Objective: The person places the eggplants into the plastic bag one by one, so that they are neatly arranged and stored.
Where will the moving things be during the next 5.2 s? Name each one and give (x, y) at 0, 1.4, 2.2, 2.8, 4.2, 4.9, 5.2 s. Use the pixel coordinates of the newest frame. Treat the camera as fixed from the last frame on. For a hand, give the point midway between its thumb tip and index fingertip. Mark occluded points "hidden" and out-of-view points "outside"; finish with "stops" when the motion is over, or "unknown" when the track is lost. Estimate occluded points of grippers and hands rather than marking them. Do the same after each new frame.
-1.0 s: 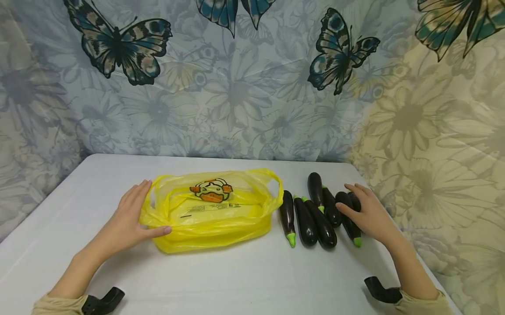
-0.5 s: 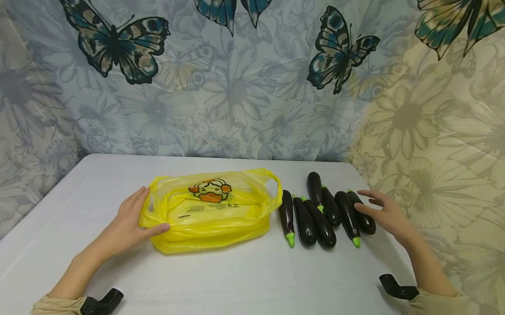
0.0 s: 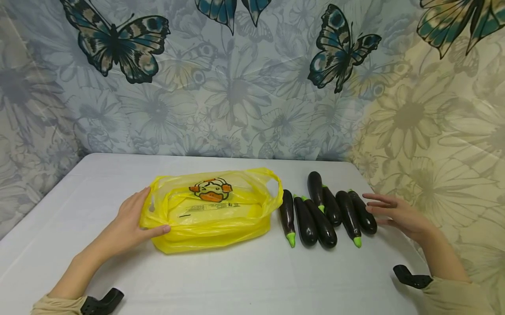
dark purple eggplant: (363, 214) (364, 214) (363, 201) (344, 197) (267, 196) (228, 200) (207, 202)
right hand: (374, 202) (372, 209) (373, 199) (354, 192) (278, 191) (234, 194) (212, 196)

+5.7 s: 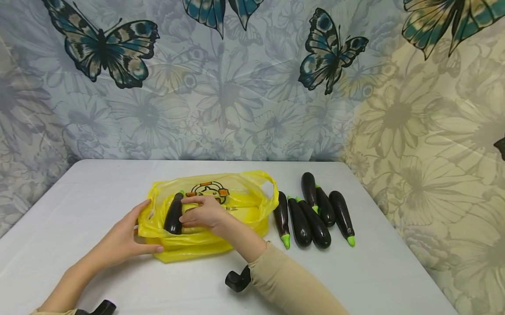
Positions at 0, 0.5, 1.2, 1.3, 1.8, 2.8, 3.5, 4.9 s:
right hand: (185, 211) (178, 223) (185, 222) (188, 218) (217, 203) (298, 196) (345, 188) (348, 199)

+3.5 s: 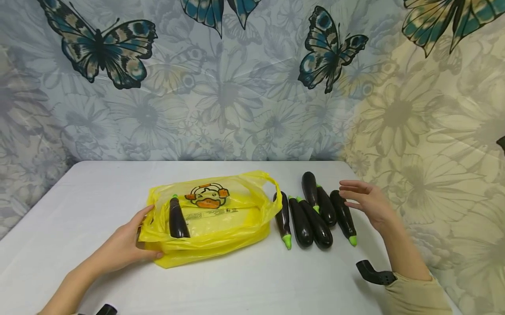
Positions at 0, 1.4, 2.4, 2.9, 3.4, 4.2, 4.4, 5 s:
dark purple eggplant: (343, 215) (343, 215) (347, 217) (347, 217) (347, 213) (343, 205) (341, 205) (331, 206)
right hand: (346, 188) (349, 199) (347, 203) (347, 203) (348, 198) (348, 189) (346, 188) (336, 187)

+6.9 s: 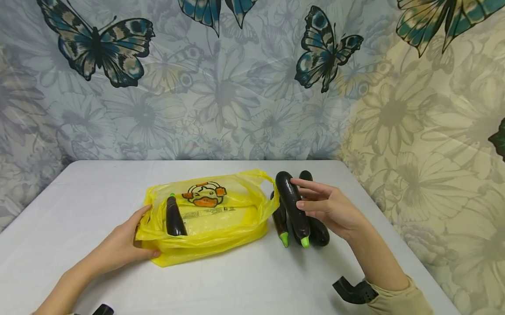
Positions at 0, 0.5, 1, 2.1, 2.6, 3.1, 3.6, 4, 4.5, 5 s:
dark purple eggplant: (293, 206) (248, 201) (201, 195) (186, 215) stops
right hand: (301, 193) (256, 188) (209, 184) (191, 210) (192, 210) (197, 204) (200, 201) (202, 199) (220, 203) (295, 190)

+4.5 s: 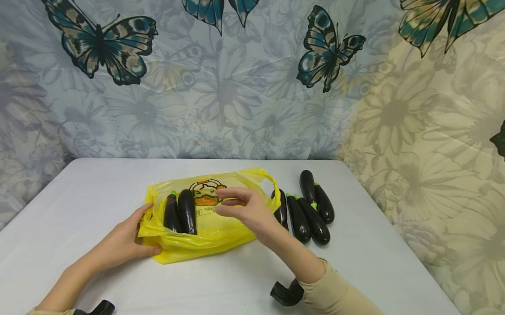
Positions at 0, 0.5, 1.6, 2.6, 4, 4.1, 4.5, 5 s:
right hand: (222, 201) (296, 189) (339, 188) (333, 193) (331, 198) (331, 199) (330, 198) (332, 194)

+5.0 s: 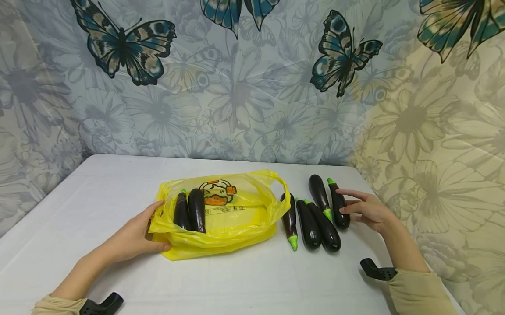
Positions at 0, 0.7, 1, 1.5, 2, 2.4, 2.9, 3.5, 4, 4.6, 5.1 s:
dark purple eggplant: (340, 205) (338, 201) (336, 200) (335, 198) (333, 197) (331, 197) (330, 195) (327, 193) (321, 190) (291, 180) (252, 190)
right hand: (343, 200) (343, 197) (342, 194) (341, 193) (341, 192) (339, 191) (338, 190) (336, 188) (331, 186) (302, 176) (260, 185)

